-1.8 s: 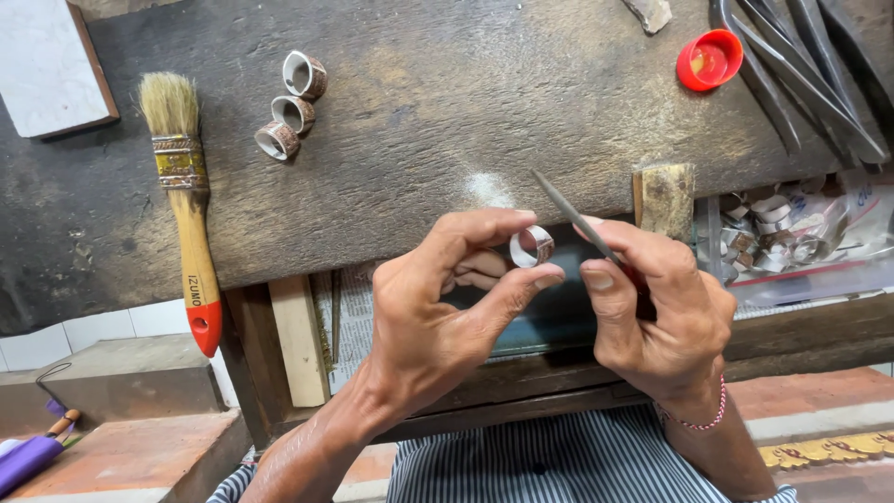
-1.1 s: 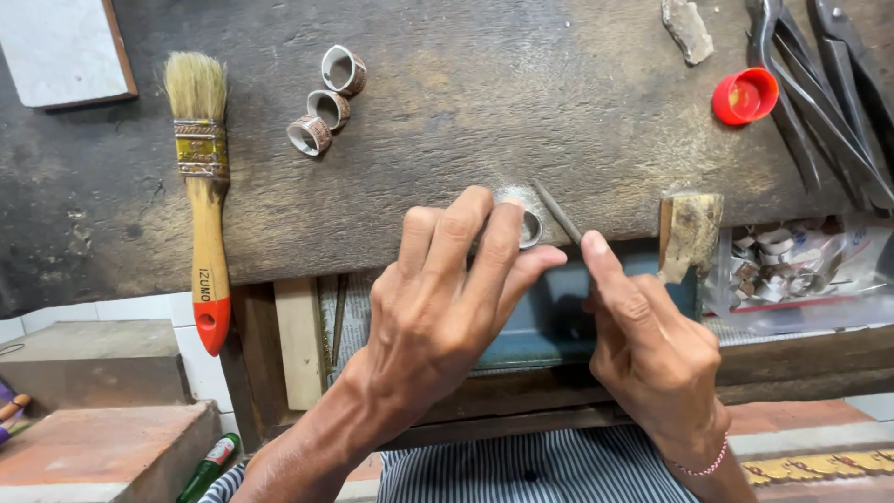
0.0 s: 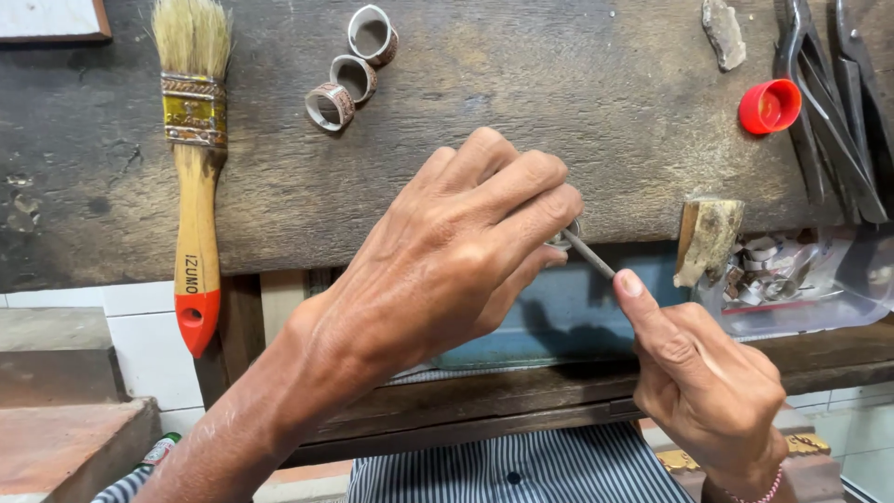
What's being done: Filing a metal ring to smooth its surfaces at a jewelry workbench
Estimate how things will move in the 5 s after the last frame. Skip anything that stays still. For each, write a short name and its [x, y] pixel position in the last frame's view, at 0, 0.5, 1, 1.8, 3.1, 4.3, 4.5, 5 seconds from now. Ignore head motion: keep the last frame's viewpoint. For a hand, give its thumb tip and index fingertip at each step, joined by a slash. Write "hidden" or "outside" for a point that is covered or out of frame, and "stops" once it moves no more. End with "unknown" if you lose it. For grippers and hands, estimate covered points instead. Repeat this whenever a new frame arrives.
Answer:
small metal file with red handle: [602, 267] [589, 274] [608, 259] [595, 266] [582, 239] [612, 273] [587, 259] [592, 259]
left hand: [558, 252]/[556, 220] [555, 221]/[550, 229] [558, 234]/[562, 218] [554, 218]/[549, 227] [554, 233]/[553, 232] [556, 243]/[557, 221] [558, 230]/[550, 228] [555, 233]/[551, 228]
right hand: [660, 312]/[630, 282] [655, 313]/[615, 278] [672, 309]/[634, 271] [675, 309]/[619, 281] [653, 271]/[609, 253] [677, 321]/[644, 290] [679, 302]/[611, 271] [691, 296]/[619, 271]

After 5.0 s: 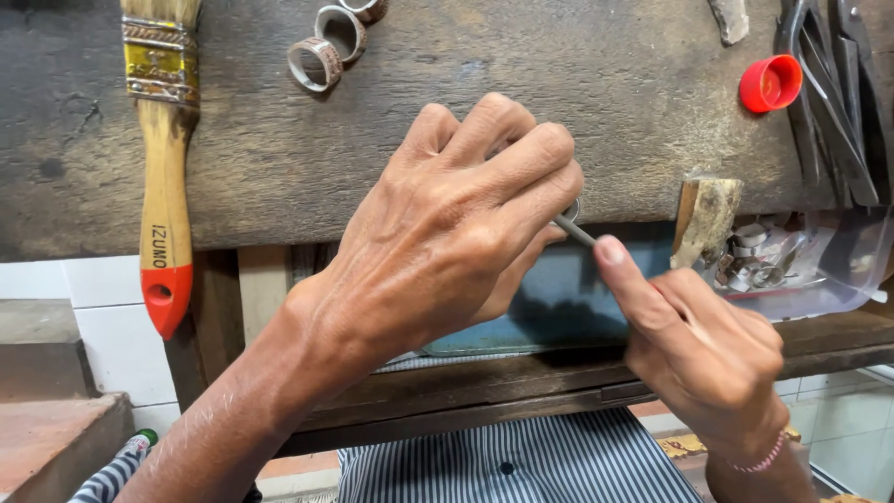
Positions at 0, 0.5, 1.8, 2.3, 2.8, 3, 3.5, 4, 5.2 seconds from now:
silver metal ring: [570, 210] [567, 210] [550, 205] [552, 211] [555, 214] [542, 218] [548, 217] [549, 218] [555, 214]
small metal file with red handle: [584, 238] [579, 228] [558, 201] [588, 242] [583, 245] [555, 203] [560, 209] [579, 222] [575, 241]
left hand: [549, 206]/[545, 198] [554, 202]/[545, 198] [542, 222]/[562, 191] [531, 220]/[540, 197] [532, 224]/[542, 201] [531, 229]/[537, 204] [526, 219]/[540, 207] [539, 222]/[541, 199] [536, 216]/[535, 202]
right hand: [682, 275]/[611, 248] [671, 269]/[602, 232] [591, 253]/[581, 207] [657, 289]/[618, 258] [656, 290]/[611, 258] [620, 243]/[569, 210] [633, 255]/[581, 217] [647, 285]/[600, 236] [649, 289]/[601, 256]

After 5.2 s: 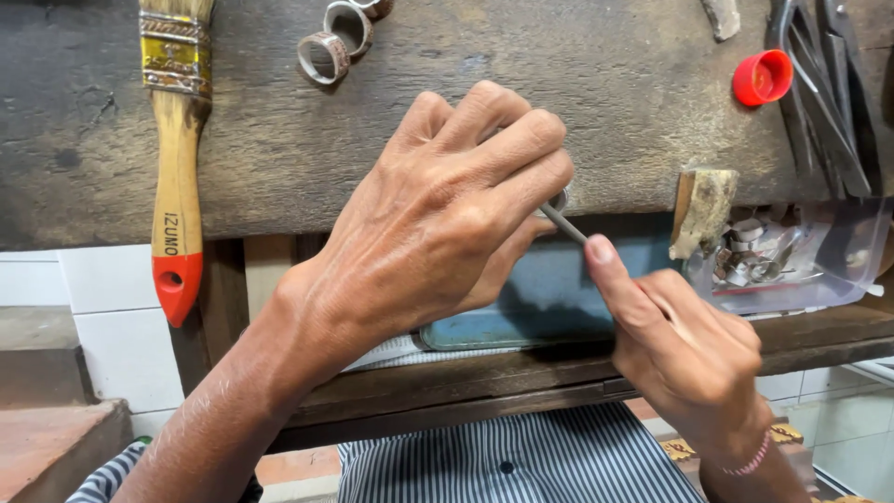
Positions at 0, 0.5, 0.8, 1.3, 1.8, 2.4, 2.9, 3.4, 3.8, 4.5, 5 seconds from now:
small metal file with red handle: [574, 232] [570, 229] [578, 229] [600, 225] [594, 239] [583, 221] [575, 211] [562, 203] [577, 218] [575, 223] [561, 199]
left hand: [536, 206]/[536, 190] [533, 201]/[535, 192] [534, 205]/[536, 188] [538, 223]/[548, 180] [563, 216]/[544, 177] [552, 216]/[540, 185] [554, 211]/[540, 181] [550, 213]/[541, 187] [562, 207]/[542, 185] [535, 211]/[541, 187] [533, 205]/[537, 192]
right hand: [646, 278]/[599, 246] [647, 271]/[592, 240] [650, 271]/[603, 242] [655, 283]/[633, 236] [673, 275]/[625, 253] [675, 257]/[611, 226] [666, 252]/[599, 217] [635, 249]/[583, 211] [666, 261]/[600, 227] [655, 268]/[595, 232] [628, 240]/[577, 206]

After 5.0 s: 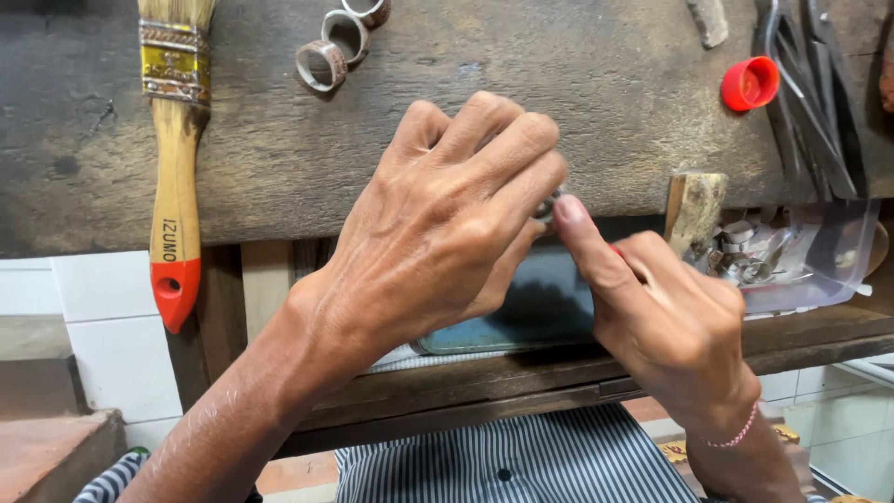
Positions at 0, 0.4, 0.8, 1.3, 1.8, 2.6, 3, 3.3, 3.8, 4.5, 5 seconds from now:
small metal file with red handle: [553, 200] [552, 234] [554, 233] [600, 237] [553, 210] [588, 241] [580, 218] [554, 190] [617, 221] [590, 209] [570, 197]
left hand: [526, 206]/[529, 193] [529, 198]/[532, 195] [507, 224]/[542, 188] [543, 223]/[542, 182] [547, 195]/[537, 193] [539, 206]/[529, 191] [542, 213]/[533, 188] [536, 211]/[538, 182] [573, 212]/[543, 180] [564, 213]/[554, 180] [561, 216]/[549, 177]
right hand: [619, 240]/[570, 207] [622, 265]/[573, 238] [647, 271]/[581, 246] [661, 285]/[634, 251] [645, 241]/[572, 216] [697, 282]/[623, 255] [659, 254]/[603, 230] [634, 219]/[578, 195] [672, 274]/[653, 236] [690, 239]/[622, 218] [656, 229]/[596, 202]

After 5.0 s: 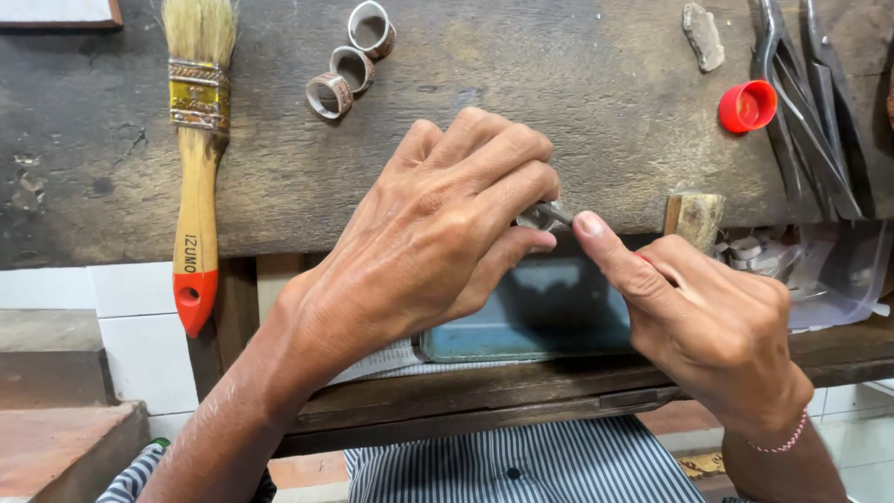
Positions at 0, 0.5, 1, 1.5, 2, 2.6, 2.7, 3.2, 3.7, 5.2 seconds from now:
small metal file with red handle: [564, 217] [588, 234] [596, 237] [573, 236] [581, 241] [561, 230] [600, 240] [608, 243] [594, 247] [581, 236]
left hand: [553, 236]/[540, 200] [554, 232]/[532, 196] [550, 234]/[531, 199] [547, 236]/[525, 200] [544, 233]/[518, 202] [549, 238]/[520, 210] [532, 238]/[525, 204] [533, 238]/[528, 200] [556, 239]/[537, 203] [546, 235]/[534, 197]
right hand: [648, 249]/[588, 223] [698, 263]/[624, 242] [703, 273]/[633, 248] [678, 269]/[603, 246] [671, 271]/[609, 252] [653, 264]/[585, 234] [603, 235]/[547, 204] [602, 238]/[557, 203] [658, 290]/[629, 259] [688, 270]/[611, 244]

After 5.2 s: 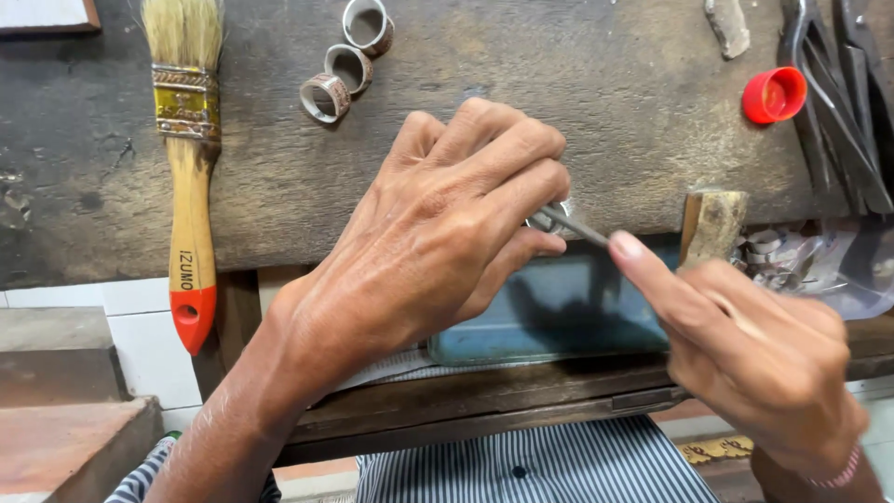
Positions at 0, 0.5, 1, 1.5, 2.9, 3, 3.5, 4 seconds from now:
small metal file with red handle: [594, 238] [601, 244] [601, 252] [607, 251] [588, 237] [595, 246] [566, 213] [638, 249]
left hand: [557, 239]/[545, 202] [556, 242]/[545, 202] [566, 244]/[552, 201] [576, 251]/[549, 205] [588, 236]/[536, 204] [581, 243]/[535, 207] [578, 240]/[557, 206] [575, 228]/[553, 206]
right hand: [709, 273]/[627, 247] [709, 284]/[636, 254] [709, 289]/[636, 261] [709, 286]/[645, 259] [704, 273]/[616, 247] [693, 276]/[620, 255] [621, 253]/[590, 216] [643, 234]/[576, 207]

